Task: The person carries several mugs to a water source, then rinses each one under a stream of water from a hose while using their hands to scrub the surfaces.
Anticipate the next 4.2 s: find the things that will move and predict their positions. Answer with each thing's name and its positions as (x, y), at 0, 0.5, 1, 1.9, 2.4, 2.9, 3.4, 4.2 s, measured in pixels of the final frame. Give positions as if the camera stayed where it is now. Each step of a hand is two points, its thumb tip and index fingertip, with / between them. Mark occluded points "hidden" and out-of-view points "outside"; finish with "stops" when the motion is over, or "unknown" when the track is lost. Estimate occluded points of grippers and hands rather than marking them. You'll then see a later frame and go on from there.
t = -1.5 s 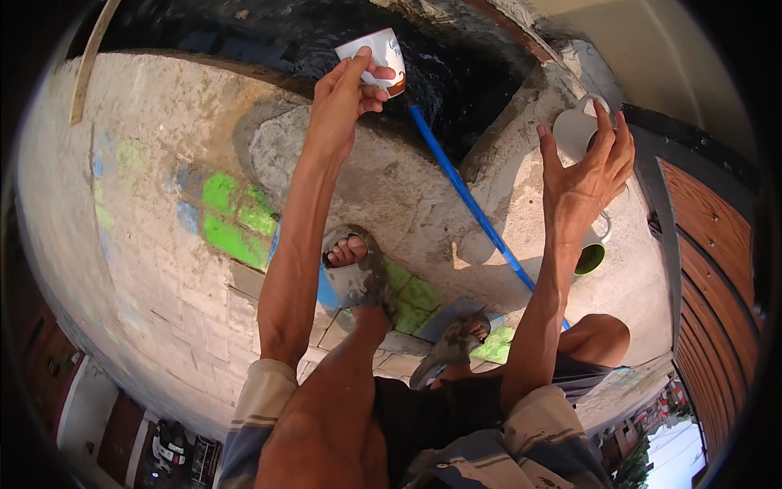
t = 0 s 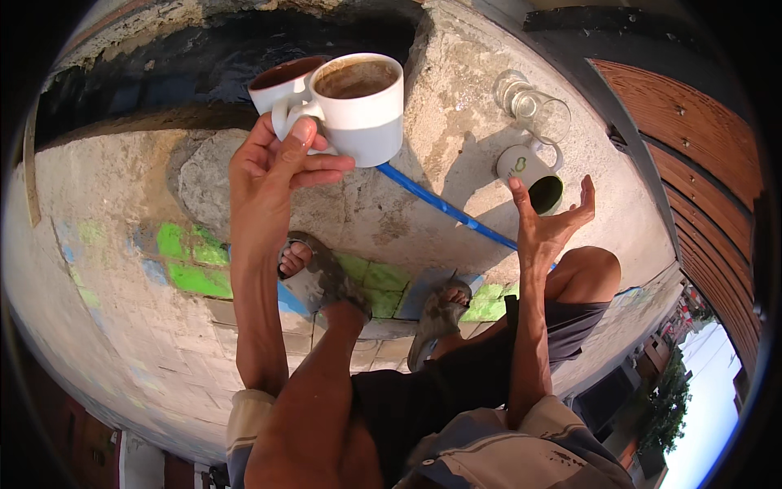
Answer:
white mug with brown interior: (283, 87) (285, 97) (215, 106) (214, 98) (230, 43) (253, 30) (267, 31) (298, 25)
plain white stained mug: (358, 108) (365, 100) (288, 83) (238, 60) (298, 26) (323, 37) (341, 51) (361, 69)
white mug with green interior: (530, 178) (472, 211) (357, 144) (284, 46) (313, 80) (323, 103) (336, 114) (343, 119)
blue water hose: (450, 210) (450, 210) (450, 210) (339, 139) (348, 109) (356, 105) (372, 91) (396, 62)
left hand: (307, 123)/(313, 124) (365, 174)/(335, 120) (294, 143)/(261, 115) (240, 58)/(248, 65) (296, 62)/(272, 52) (305, 86)/(287, 65) (319, 98)/(304, 73) (324, 108)/(321, 62)
right hand: (513, 179)/(580, 177) (470, 238)/(503, 159) (383, 181)/(339, 85) (357, 163)/(331, 122) (346, 121)/(316, 77) (336, 105)/(323, 76) (349, 95)/(337, 63) (378, 70)/(369, 42)

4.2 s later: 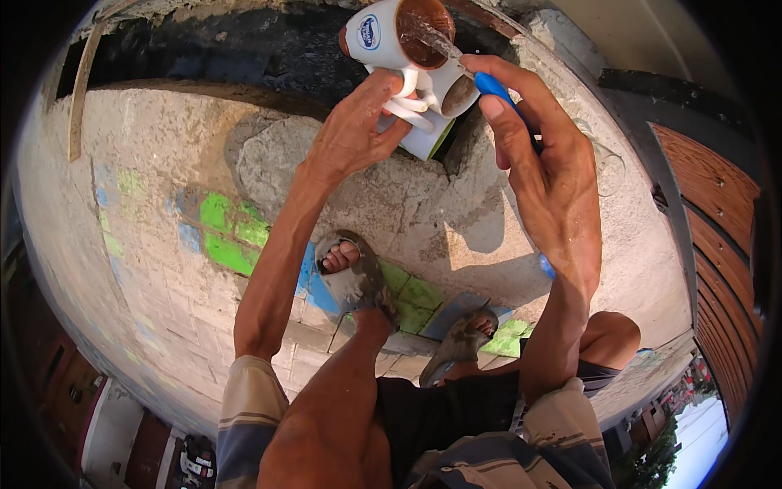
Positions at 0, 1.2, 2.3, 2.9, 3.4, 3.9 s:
white mug with brown interior: (396, 33) (332, 35) (327, 61) (284, 73) (194, 116) hidden
plain white stained mug: (448, 90) (406, 58) (396, 71) (353, 73) (249, 84) hidden
white mug with green interior: (424, 134) (411, 123) (415, 135) (387, 140) (304, 144) (213, 183)
clear drinking glass: (607, 165) (607, 165) (607, 165) (513, 95) (391, 73) (443, 222)
blue water hose: (501, 98) (560, 330) (536, 293) (512, 250) (429, 207) (429, 207)
left hand: (404, 119)/(414, 75) (378, 94)/(359, 72) (377, 111)/(354, 88) (330, 116)/(313, 96) (235, 128)/(230, 127) (166, 151)/(189, 159)
right hand: (490, 102)/(477, 71) (630, 224)/(627, 207) (577, 211)/(606, 185) (518, 129)/(509, 128) (453, 55)/(424, 74) (492, 158)/(433, 171)

